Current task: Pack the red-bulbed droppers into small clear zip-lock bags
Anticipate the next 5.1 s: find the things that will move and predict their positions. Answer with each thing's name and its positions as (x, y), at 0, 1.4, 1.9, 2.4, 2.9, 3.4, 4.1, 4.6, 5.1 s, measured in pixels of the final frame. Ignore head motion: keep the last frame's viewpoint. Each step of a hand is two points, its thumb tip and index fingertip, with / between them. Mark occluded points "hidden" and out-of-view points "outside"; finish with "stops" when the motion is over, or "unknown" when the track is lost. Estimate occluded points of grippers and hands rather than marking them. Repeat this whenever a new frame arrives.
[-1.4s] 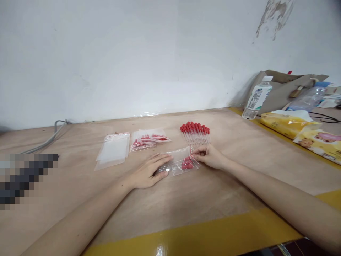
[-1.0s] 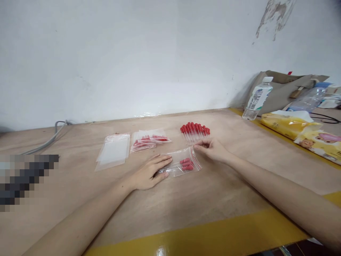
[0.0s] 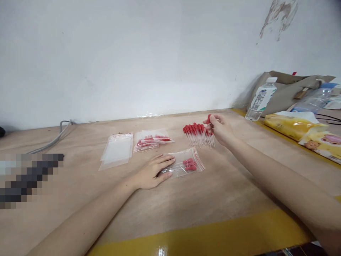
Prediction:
clear zip-lock bag: (183, 162) (183, 162) (183, 163) (183, 163) (183, 163) (183, 162) (183, 163) (183, 161) (177, 125)
red-bulbed dropper: (207, 124) (183, 159) (182, 161) (182, 161) (182, 161) (182, 161) hidden hidden hidden
red-bulbed dropper: hidden hidden (201, 129) (202, 124) (203, 145) (192, 156) (181, 159) hidden hidden
left hand: (171, 174)/(177, 161) (171, 174)/(177, 157) (171, 173)/(177, 160) (170, 171)/(177, 161) (172, 174)/(177, 160) (171, 173)/(176, 156) (172, 173)/(177, 157) (172, 173)/(177, 157) (126, 143)/(121, 138)
right hand: (208, 114)/(210, 118) (192, 155)/(192, 157) (197, 127)/(198, 125) (199, 118)/(200, 118) (209, 137)/(213, 138) (198, 156)/(198, 152) (195, 154)/(191, 155) (192, 158)/(197, 160) (185, 124)/(185, 123)

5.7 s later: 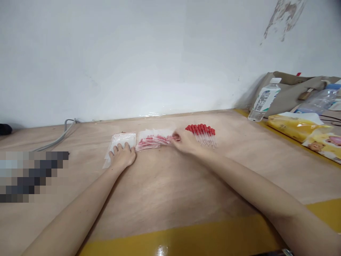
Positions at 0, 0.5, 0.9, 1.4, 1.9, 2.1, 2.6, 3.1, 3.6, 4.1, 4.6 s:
clear zip-lock bag: (122, 143) (121, 144) (142, 152) (176, 164) (178, 164) (180, 163) (179, 163) (179, 163) (178, 163) (179, 162) (181, 162)
red-bulbed dropper: hidden hidden hidden hidden (197, 128) (204, 145) (201, 148) (194, 159) (186, 164) (183, 167) (183, 169)
right hand: (169, 143)/(170, 139) (162, 143)/(154, 137) (180, 143)/(177, 139) (196, 134)/(198, 137) (198, 130)/(199, 136) (200, 140)/(204, 130) (200, 144)/(203, 139) (199, 162)/(199, 157) (193, 164)/(189, 165) (195, 159)/(197, 162) (194, 138)/(195, 137)

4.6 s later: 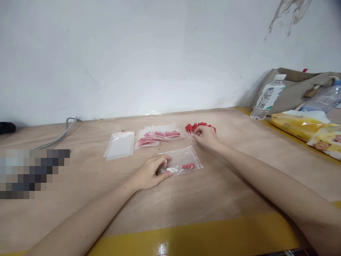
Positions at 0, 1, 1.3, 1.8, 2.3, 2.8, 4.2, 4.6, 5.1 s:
red-bulbed dropper: hidden (203, 146) (199, 149) (186, 162) (180, 163) (181, 164) (181, 164) hidden hidden
red-bulbed dropper: hidden hidden hidden hidden hidden (190, 132) (196, 153) (183, 160) (181, 162)
left hand: (172, 173)/(165, 170) (171, 172)/(176, 161) (171, 172)/(176, 160) (171, 172)/(175, 159) (172, 172)/(175, 160) (171, 173)/(167, 170) (171, 173)/(175, 159) (172, 172)/(175, 159) (172, 173)/(176, 162)
right hand: (194, 136)/(195, 135) (202, 144)/(207, 138) (202, 146)/(203, 143) (195, 162)/(192, 160) (195, 156)/(191, 158) (192, 133)/(193, 133) (201, 153)/(201, 150) (192, 160)/(190, 158) (196, 143)/(197, 144)

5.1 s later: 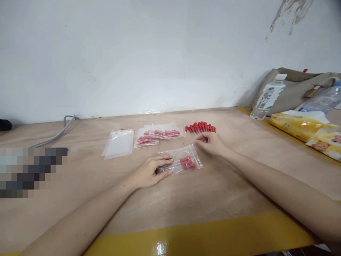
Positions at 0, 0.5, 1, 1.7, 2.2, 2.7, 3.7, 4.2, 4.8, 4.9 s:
red-bulbed dropper: hidden (184, 130) (210, 134) (197, 150) (194, 153) (181, 158) stops
red-bulbed dropper: hidden hidden hidden hidden hidden hidden (193, 129) (209, 138) (194, 148) (193, 150)
right hand: (196, 142)/(196, 143) (183, 132)/(187, 123) (210, 129)/(211, 129) (204, 143)/(204, 142) (197, 154)/(199, 149) (192, 155)/(195, 148) (192, 129)/(195, 130) (205, 135)/(214, 128) (199, 148)/(202, 143) (197, 149)/(201, 146)

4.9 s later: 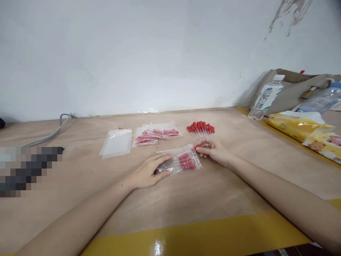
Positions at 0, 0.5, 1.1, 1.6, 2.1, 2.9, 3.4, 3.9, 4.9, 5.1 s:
clear zip-lock bag: (179, 160) (179, 161) (179, 159) (190, 137) (171, 131) stops
clear zip-lock bag: (118, 142) (118, 142) (118, 142) (118, 142) (118, 142) (109, 127) (175, 163) stops
red-bulbed dropper: (191, 149) (180, 155) (176, 155) hidden hidden hidden hidden hidden hidden hidden
red-bulbed dropper: hidden hidden hidden hidden hidden hidden (189, 130) (202, 141) (191, 162) (190, 163)
left hand: (170, 172)/(175, 156) (170, 172)/(175, 156) (170, 171)/(175, 156) (158, 154)/(159, 145) (130, 143)/(120, 139) (116, 135)/(115, 131) (168, 178)/(177, 167) (167, 179)/(176, 167) (168, 175)/(175, 158) (169, 175)/(176, 160)
right hand: (196, 149)/(199, 146) (188, 151)/(188, 150) (189, 144)/(189, 146) (199, 131)/(195, 134) (180, 130)/(181, 126) (190, 133)/(191, 137) (187, 131)/(187, 133) (198, 134)/(200, 129) (199, 165)/(195, 162) (197, 163)/(193, 161)

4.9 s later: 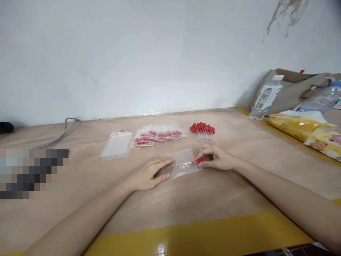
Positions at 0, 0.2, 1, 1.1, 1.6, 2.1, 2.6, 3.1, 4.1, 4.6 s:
red-bulbed dropper: (191, 163) (191, 163) (184, 168) (182, 170) (185, 169) stops
red-bulbed dropper: hidden hidden hidden hidden hidden (197, 130) (209, 139) (194, 155) (185, 164) (185, 164)
left hand: (170, 176)/(176, 160) (170, 176)/(177, 161) (171, 173)/(177, 159) (171, 176)/(178, 161) (168, 175)/(178, 164) (169, 176)/(176, 167) (170, 174)/(178, 165) (170, 174)/(177, 159) (170, 174)/(178, 163) (170, 175)/(178, 163)
right hand: (200, 166)/(196, 163) (198, 164)/(194, 162) (192, 169)/(193, 169) (193, 170)/(193, 172) (202, 137)/(202, 139) (195, 128)/(198, 129) (209, 131)/(214, 126) (201, 153)/(201, 152) (197, 134)/(199, 136) (194, 129)/(197, 130)

